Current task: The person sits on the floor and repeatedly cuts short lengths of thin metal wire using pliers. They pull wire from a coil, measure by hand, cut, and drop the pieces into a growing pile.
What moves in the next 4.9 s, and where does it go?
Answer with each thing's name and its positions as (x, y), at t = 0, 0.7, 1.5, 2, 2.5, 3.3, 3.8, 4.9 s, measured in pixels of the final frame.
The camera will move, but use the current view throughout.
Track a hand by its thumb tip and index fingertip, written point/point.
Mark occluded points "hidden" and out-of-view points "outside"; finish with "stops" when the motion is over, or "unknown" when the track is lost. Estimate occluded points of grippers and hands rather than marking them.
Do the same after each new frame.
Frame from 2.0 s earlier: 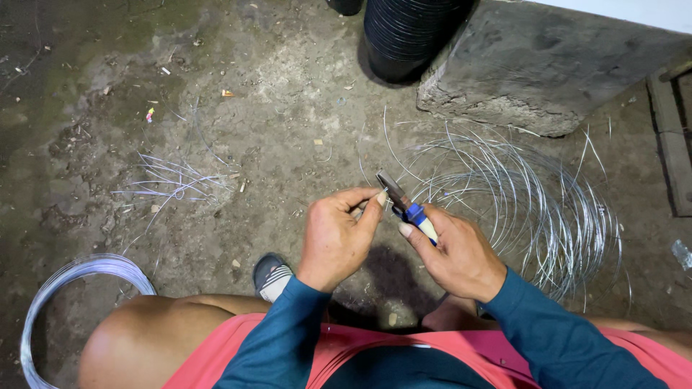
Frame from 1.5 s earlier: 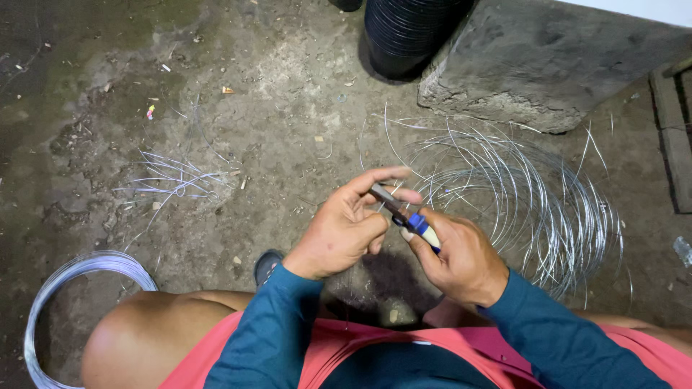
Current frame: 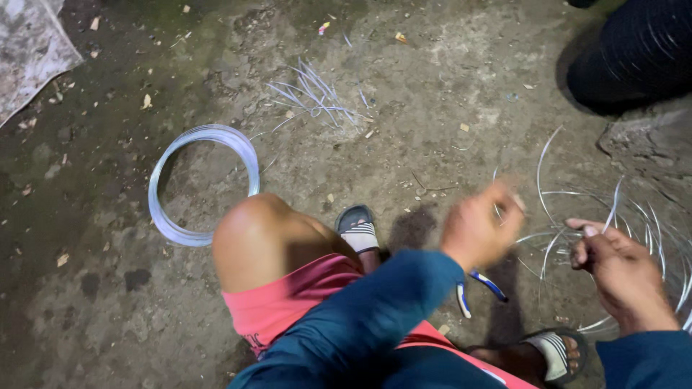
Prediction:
small piece of silver wire: (497, 200) (283, 63) (293, 78) stops
long strand of silver wire: hidden hidden (492, 214) (500, 217) (572, 205) outside (597, 344) (542, 355)
shorter strand of silver wire: hidden hidden (425, 163) (433, 240) hidden hidden hidden (415, 221)
left hand: (519, 206)/(517, 190) (370, 64)/(340, 16) (440, 196)/(455, 183) (430, 260)/(427, 257) (532, 224)/(562, 193) (531, 218)/(551, 203) (502, 175)/(489, 160) (543, 187)/(558, 180)
right hand: (587, 232)/(570, 227) (510, 268)/(498, 268) (518, 264)/(520, 250) (506, 253)/(507, 241) (570, 215)/(573, 212) outside outside (622, 274)/(617, 254)

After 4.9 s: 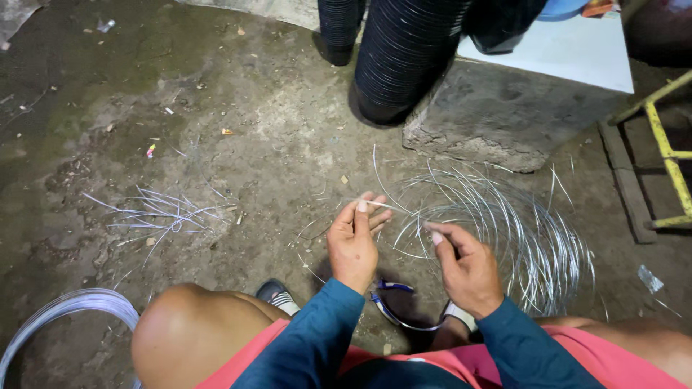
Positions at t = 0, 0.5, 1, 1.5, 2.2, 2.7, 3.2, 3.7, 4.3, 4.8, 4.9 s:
long strand of silver wire: (422, 330) (412, 324) (381, 228) (409, 212) (392, 209) (364, 242) (380, 216) (383, 215) (407, 207) (412, 235) (410, 236)
left hand: (361, 205)/(371, 195) (342, 205)/(351, 195) (373, 206)/(380, 199) (399, 224)/(410, 222) (380, 211)/(389, 211) (346, 191)/(357, 191) (272, 177)/(286, 182) (272, 178)/(287, 186) (405, 226)/(400, 214) (408, 239)/(409, 236) (406, 238)/(409, 236)
right hand: (434, 239)/(426, 226) (423, 238)/(413, 227) (395, 265)/(391, 262) (418, 210)/(421, 189) (406, 220)/(409, 193) (376, 253)/(374, 253) (445, 232)/(450, 224) (451, 232)/(453, 225) (434, 217)/(433, 219) (417, 242)/(418, 245) (416, 245)/(417, 246)

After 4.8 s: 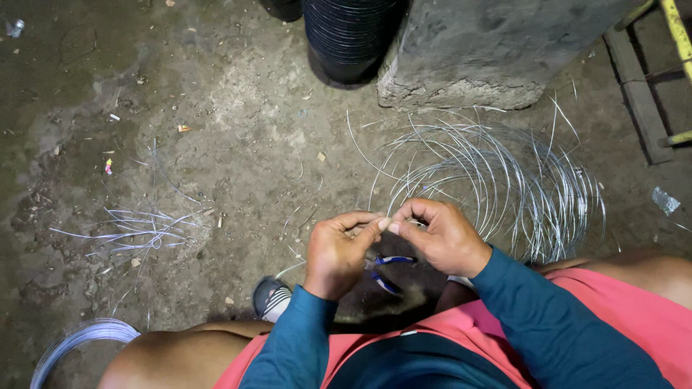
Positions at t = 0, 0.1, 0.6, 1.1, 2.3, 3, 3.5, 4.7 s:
long strand of silver wire: (384, 223) (383, 224) (385, 221) (385, 223) (394, 238) (395, 243) (388, 246) (460, 190)
left hand: (382, 225)/(385, 220) (380, 225)/(384, 221) (381, 221)/(383, 216) (380, 223)/(380, 224) (389, 242)/(385, 245) (391, 246)/(388, 247) (388, 249)/(390, 260) (346, 241)/(349, 235)
right hand: (393, 226)/(396, 228) (394, 228)/(396, 229) (400, 223)/(394, 228) (394, 223)/(391, 226) (403, 236)/(399, 244) (406, 242)/(404, 249) (403, 259)/(403, 249) (552, 159)/(548, 163)

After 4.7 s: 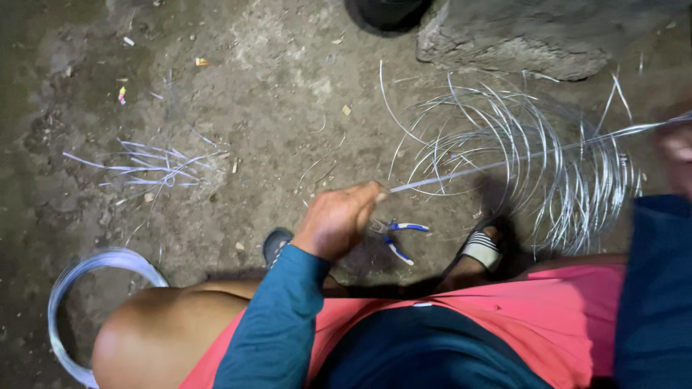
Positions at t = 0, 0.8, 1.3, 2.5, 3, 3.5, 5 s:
long strand of silver wire: (508, 162) (272, 121) (194, 131) (298, 127) (360, 149) (398, 141) (408, 152)
shorter strand of silver wire: (318, 216) (318, 216) (318, 216) (443, 80) (487, 98) (432, 120) (409, 155)
left hand: (371, 203)/(375, 197) (265, 142)/(271, 131) (205, 148)/(213, 133) (298, 144)/(313, 137) (362, 155)/(381, 163) (382, 169)/(390, 167) (399, 175)/(393, 147)
right hand: (622, 138)/(616, 143) (370, 154)/(366, 157) (332, 199)/(323, 188) (482, 74)/(467, 48) (508, 106)/(492, 84) (484, 125)/(491, 69) (428, 156)/(426, 145)

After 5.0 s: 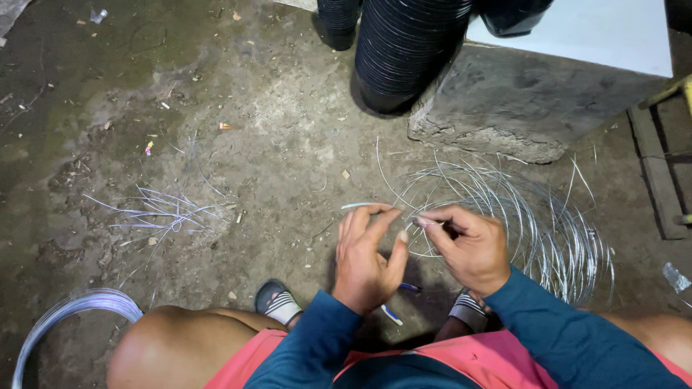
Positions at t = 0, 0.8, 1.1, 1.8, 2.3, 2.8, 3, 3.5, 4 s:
long strand of silver wire: (409, 218) (349, 237) (340, 231) (322, 220) (322, 225) (321, 227) (322, 227) (324, 229) (344, 232)
shorter strand of silver wire: (411, 220) (349, 243) (336, 239) (313, 228) (315, 233) (315, 233) (316, 233) (324, 232) (347, 234)
left hand: (402, 237)/(397, 213) (310, 208)/(310, 197) (288, 193)/(296, 179) (241, 183)/(253, 169) (239, 182)/(251, 166) (242, 180)/(254, 165) (241, 182)/(254, 166) (261, 183)/(280, 180) (272, 191)/(289, 187)
right hand: (426, 223)/(424, 213) (390, 271)/(390, 265) (399, 270)/(397, 269) (415, 280)/(414, 281) (414, 282)/(414, 283) (414, 289)/(414, 291) (415, 290)/(415, 291) (408, 254)/(394, 228) (389, 254)/(387, 249)

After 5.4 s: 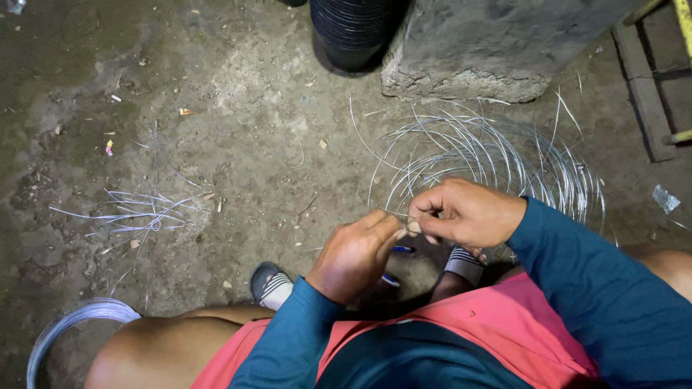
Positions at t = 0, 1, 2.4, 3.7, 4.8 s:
long strand of silver wire: (409, 225) (408, 221) (404, 217) (406, 216) (397, 210)
left hand: (400, 237)/(398, 236) (401, 227)/(407, 233) (394, 229)/(393, 221) (392, 244)/(400, 216) (381, 217)/(381, 206)
right hand: (417, 227)/(419, 234) (423, 222)/(417, 219) (428, 211)/(419, 202) (416, 212)/(417, 222) (431, 216)/(424, 203)

